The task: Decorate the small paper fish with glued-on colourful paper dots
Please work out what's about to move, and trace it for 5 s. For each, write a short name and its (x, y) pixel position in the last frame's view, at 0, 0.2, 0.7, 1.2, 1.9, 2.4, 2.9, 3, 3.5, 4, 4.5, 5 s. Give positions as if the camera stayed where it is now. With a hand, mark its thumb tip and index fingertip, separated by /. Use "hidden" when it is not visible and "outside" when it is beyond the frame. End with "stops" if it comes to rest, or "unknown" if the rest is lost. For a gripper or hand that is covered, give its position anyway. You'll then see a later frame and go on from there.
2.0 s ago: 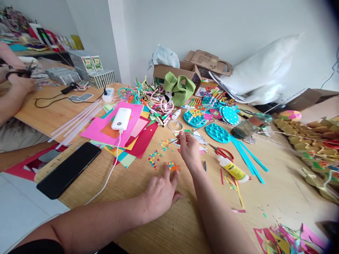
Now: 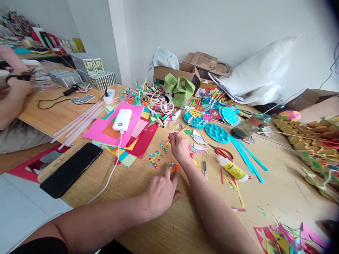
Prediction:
thin wooden stick: (181, 131) (186, 132) (196, 142) (196, 147) (208, 156) (198, 160) (196, 161) (195, 161) (195, 163) (195, 162) (193, 160) (192, 160)
right hand: (171, 133)/(169, 140) (177, 131)/(174, 138) (185, 140)/(180, 152) (185, 144)/(181, 154) (194, 154)/(188, 161) (185, 160)/(183, 167) (183, 161)/(181, 168) (183, 161)/(181, 168) (182, 162)/(180, 169) (183, 162)/(180, 168) (181, 160)/(180, 168) (180, 161)/(179, 168)

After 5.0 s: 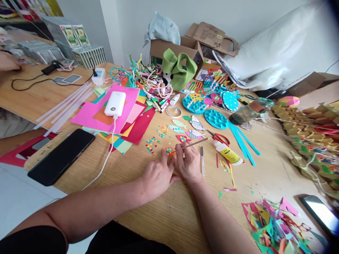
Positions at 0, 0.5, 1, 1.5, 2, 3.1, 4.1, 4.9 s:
thin wooden stick: (190, 145) (192, 143) (196, 141) (193, 140) (191, 140) (190, 140) (193, 141) (194, 140)

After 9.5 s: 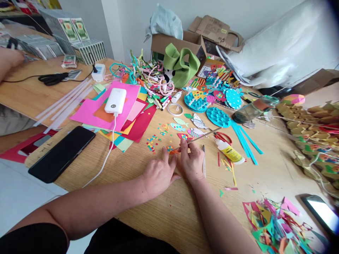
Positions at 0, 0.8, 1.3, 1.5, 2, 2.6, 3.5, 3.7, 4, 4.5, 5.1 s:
thin wooden stick: (197, 139) (198, 140) (198, 142) (197, 142) (197, 140) (200, 141) (178, 109) (177, 109) (178, 110) (205, 139) (199, 140)
right hand: (182, 141)/(180, 149) (182, 141)/(180, 150) (185, 141)/(179, 149) (185, 141)/(180, 149) (182, 141)/(179, 150) (193, 136)/(186, 145) (164, 115)/(164, 123) (163, 116)/(163, 124) (164, 116)/(163, 125) (191, 138)/(185, 146) (185, 142)/(183, 152)

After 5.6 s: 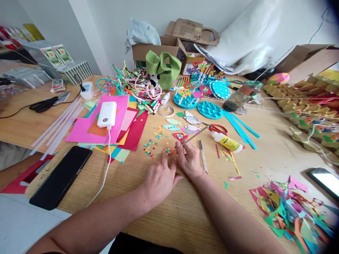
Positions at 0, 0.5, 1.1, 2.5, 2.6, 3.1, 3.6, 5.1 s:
left hand: (179, 176)/(174, 158) (180, 176)/(174, 158) (179, 176)/(174, 158) (179, 175)/(174, 158) (179, 175)/(174, 158) (179, 175)/(172, 157) (178, 174)/(170, 159) (177, 169)/(168, 157)
right hand: (177, 143)/(177, 152) (177, 143)/(176, 152) (176, 143)/(175, 152) (176, 144)/(175, 152) (176, 144)/(175, 152) (177, 142)/(176, 151) (179, 141)/(178, 151) (184, 136)/(179, 145)

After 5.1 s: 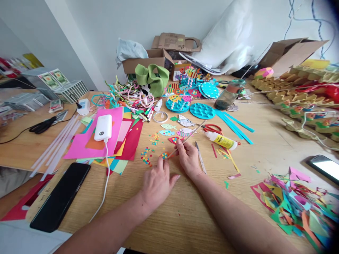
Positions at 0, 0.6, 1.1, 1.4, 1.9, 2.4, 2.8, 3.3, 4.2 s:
thin wooden stick: (186, 140) (190, 141) (189, 142) (185, 138) (172, 120) (169, 129) (169, 130) (185, 137) (184, 140)
left hand: (176, 174)/(166, 162) (176, 174)/(166, 165) (177, 176)/(167, 167) (177, 177)/(169, 164) (177, 177)/(168, 163) (178, 177)/(169, 165) (178, 177)/(168, 167) stops
right hand: (177, 140)/(175, 150) (179, 141)/(175, 148) (178, 142)/(174, 148) (173, 138)/(170, 142) (163, 125)/(165, 135) (162, 135)/(168, 144) (163, 132)/(168, 142) (174, 142)/(176, 153) (172, 143)/(176, 154)

